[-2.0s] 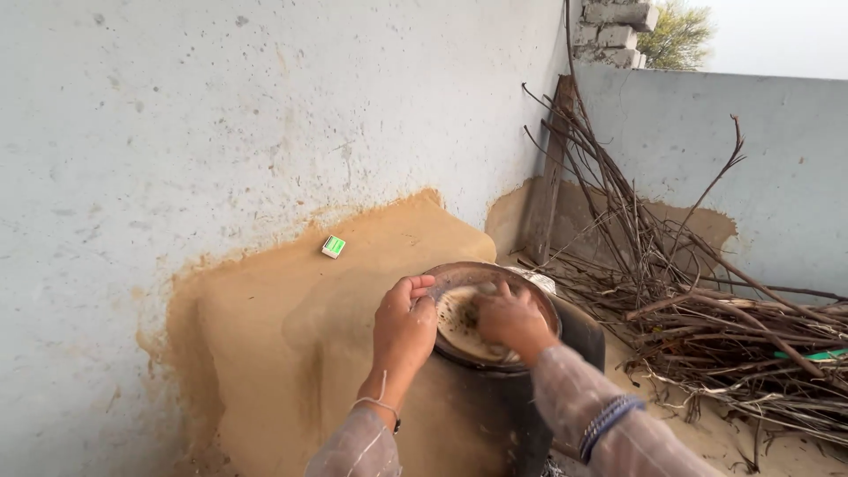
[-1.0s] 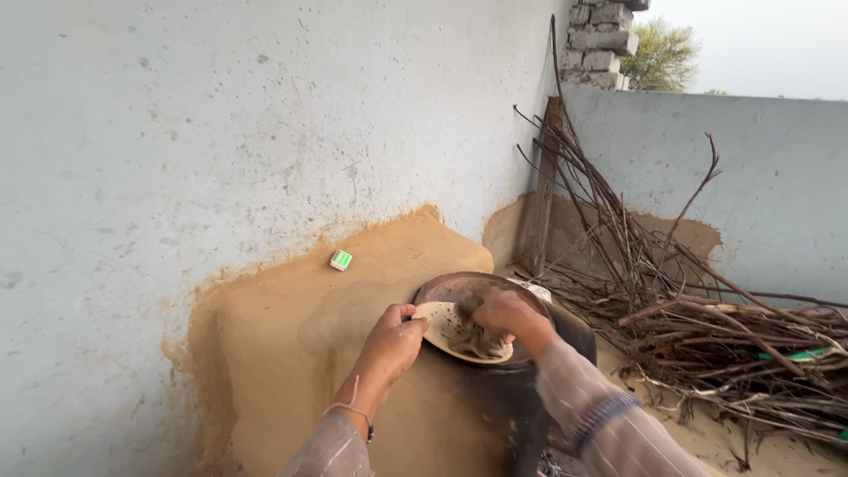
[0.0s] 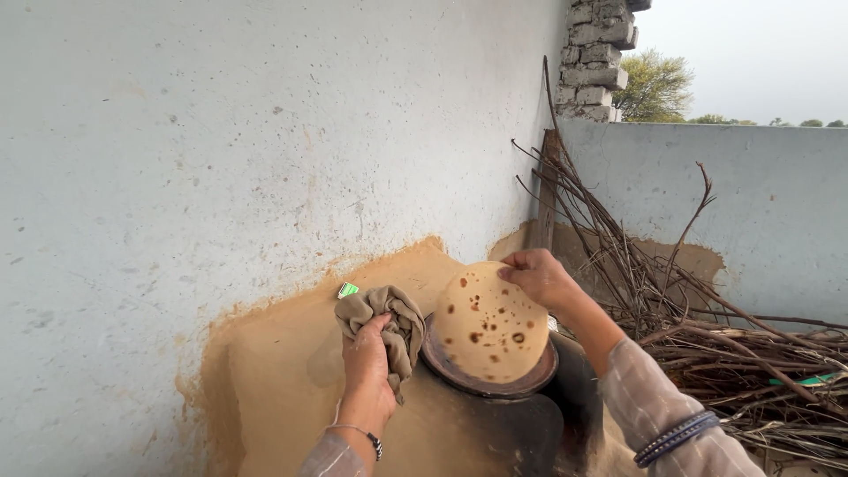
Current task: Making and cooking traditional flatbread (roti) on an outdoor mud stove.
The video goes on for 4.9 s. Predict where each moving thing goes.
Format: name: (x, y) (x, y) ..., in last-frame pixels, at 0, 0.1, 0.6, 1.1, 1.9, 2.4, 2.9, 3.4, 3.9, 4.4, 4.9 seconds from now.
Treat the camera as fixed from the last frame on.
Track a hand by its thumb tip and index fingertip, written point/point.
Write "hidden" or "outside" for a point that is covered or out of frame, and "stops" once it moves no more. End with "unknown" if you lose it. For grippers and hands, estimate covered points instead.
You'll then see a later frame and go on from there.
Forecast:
round flatbread (roti): (490, 322) (509, 315) (501, 378) stops
brown cloth rag: (384, 325) (387, 325) (456, 318) (663, 460) outside outside outside outside outside outside outside
left hand: (386, 314)/(375, 308) (390, 315)/(380, 312) (457, 296)/(457, 290) (669, 456)/(650, 414) outside outside outside outside outside outside outside
right hand: (500, 272)/(499, 272) (496, 264)/(497, 260) (477, 273)/(475, 284) (679, 372)/(646, 399) outside outside outside outside outside outside outside

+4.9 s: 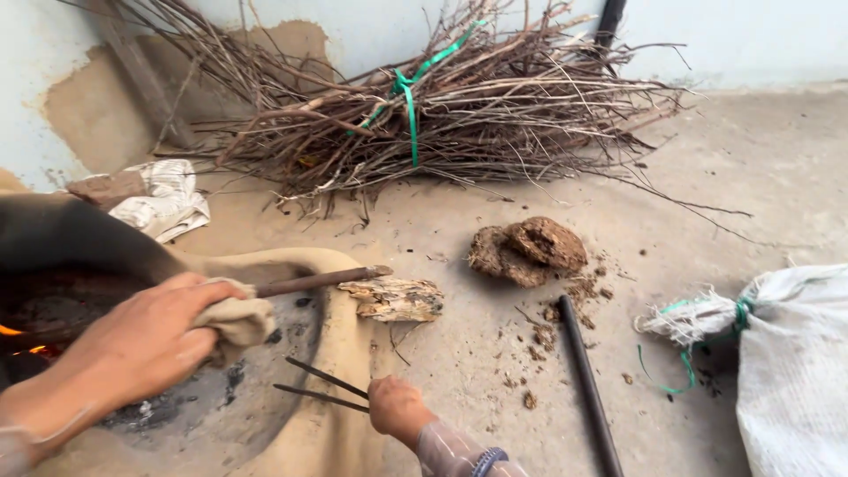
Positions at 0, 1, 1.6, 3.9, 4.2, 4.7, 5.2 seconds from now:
brown cloth rag: (237, 321) (273, 300) (248, 292) hidden (228, 385) (253, 364) outside
black metal tongs: (347, 394) (423, 362) (408, 350) (215, 336) (275, 313) (367, 340) hidden
pale chunk of firewood: (394, 299) (394, 299) (403, 273) (98, 302) (98, 302) (98, 302) hidden
left hand: (204, 334)/(238, 294) (246, 312)/(274, 272) (225, 302)/(251, 266) (220, 426)/(211, 434) (205, 390)/(229, 373) (231, 366)/(261, 342) outside/(62, 447)
right hand: (381, 405)/(378, 398) (431, 361)/(410, 384) (414, 328)/(391, 347) (187, 321)/(197, 338) (285, 319)/(306, 323) (383, 360)/(396, 357) (139, 390)/(154, 364)

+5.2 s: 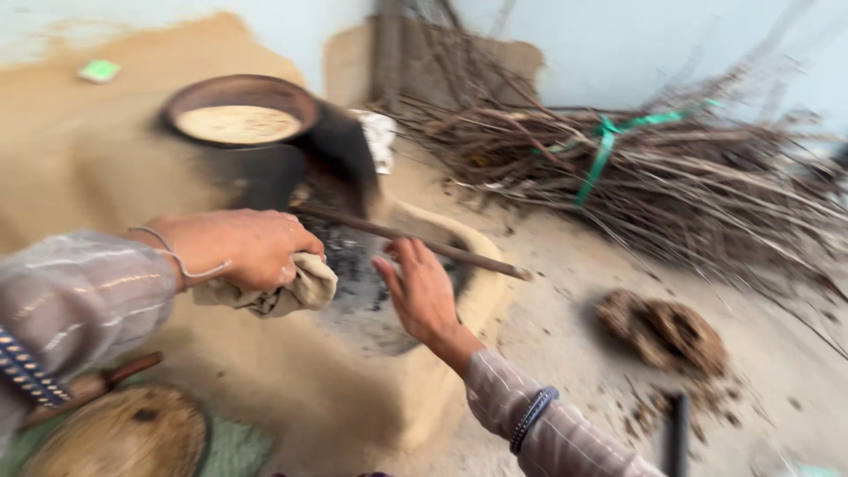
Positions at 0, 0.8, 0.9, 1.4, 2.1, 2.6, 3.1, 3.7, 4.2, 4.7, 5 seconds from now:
brown cloth rag: (294, 288) outside outside outside stops
left hand: (286, 275)/(317, 264) outside outside outside outside outside outside outside outside outside outside
right hand: (377, 261)/(390, 251) outside outside outside outside outside outside outside outside outside outside

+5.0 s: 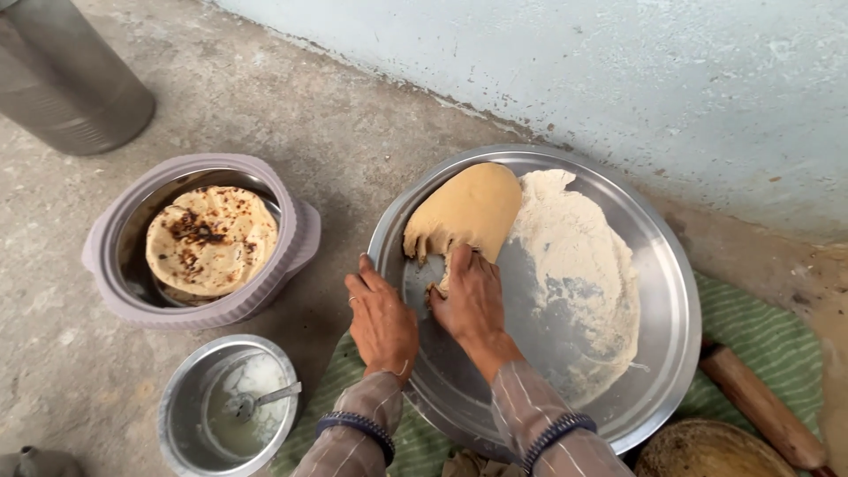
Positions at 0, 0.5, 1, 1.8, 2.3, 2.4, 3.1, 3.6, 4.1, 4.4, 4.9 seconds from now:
small piece of dough: (445, 281) (471, 287) (464, 272) outside outside outside (716, 470) outside outside outside outside
left hand: (397, 304)/(360, 257) (394, 297)/(362, 257) (394, 289)/(361, 251) (712, 413)/(724, 324) outside outside outside/(666, 440) outside/(720, 475) outside/(679, 457) outside outside/(689, 468)
right hand: (432, 289)/(456, 252) (446, 355)/(453, 305) (462, 290)/(475, 260) outside outside outside (778, 432)/(775, 446) (794, 467)/(779, 476) (791, 435)/(785, 438) (816, 452)/(763, 465) (772, 453)/(772, 464)

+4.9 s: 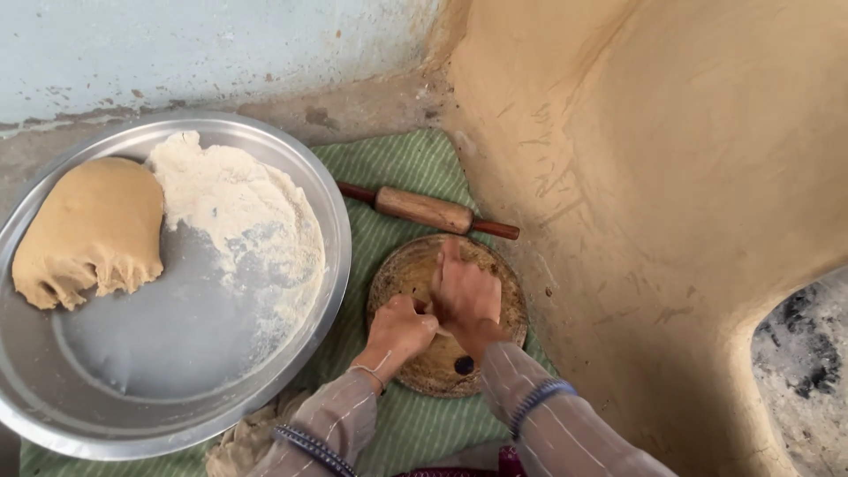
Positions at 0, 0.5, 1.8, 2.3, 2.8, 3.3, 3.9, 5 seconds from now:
small piece of dough: (436, 322) (444, 337) (445, 306) (469, 310) (439, 298) (432, 189) hidden outside
left hand: (427, 321)/(421, 310) (426, 323)/(424, 305) (414, 319)/(414, 302) (459, 299)/(454, 281) (419, 314)/(425, 315) (446, 165)/(456, 180) unknown
right hand: (437, 261)/(449, 267) (448, 231)/(447, 252) (452, 242)/(464, 246) (499, 223)/(470, 245) (443, 255)/(459, 254) (502, 139)/(520, 154) outside outside

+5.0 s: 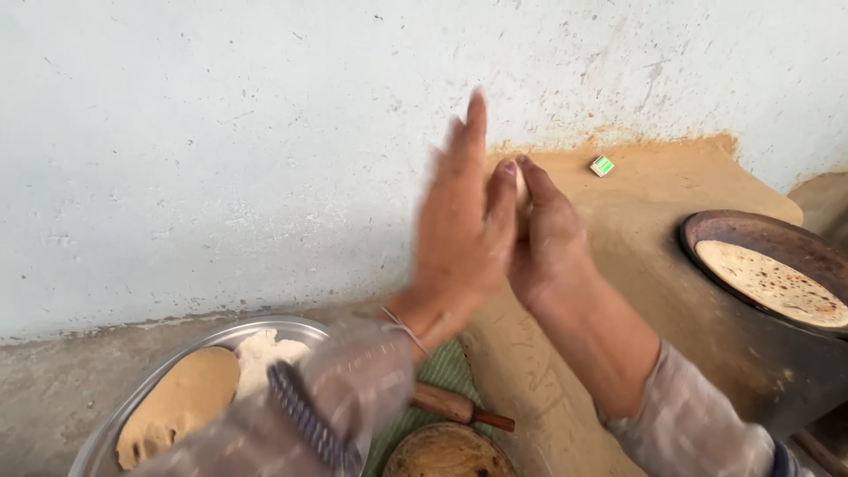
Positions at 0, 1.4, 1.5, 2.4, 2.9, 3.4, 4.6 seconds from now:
small piece of dough: (519, 192) (553, 254) (559, 233) (552, 256) (505, 229) (482, 198) (476, 256)
left hand: (532, 168)/(507, 121) (580, 158)/(481, 3) (602, 132)/outside (542, 208)/(488, 184) (505, 221)/(480, 213) (520, 211)/(481, 137) (433, 192)/(473, 197)
right hand: (529, 168)/(487, 176) (760, 155)/(538, 162) (772, 138)/(568, 146) (696, 146)/(639, 132) (590, 146)/(604, 135) (596, 214)/(462, 183) (566, 258)/(473, 250)

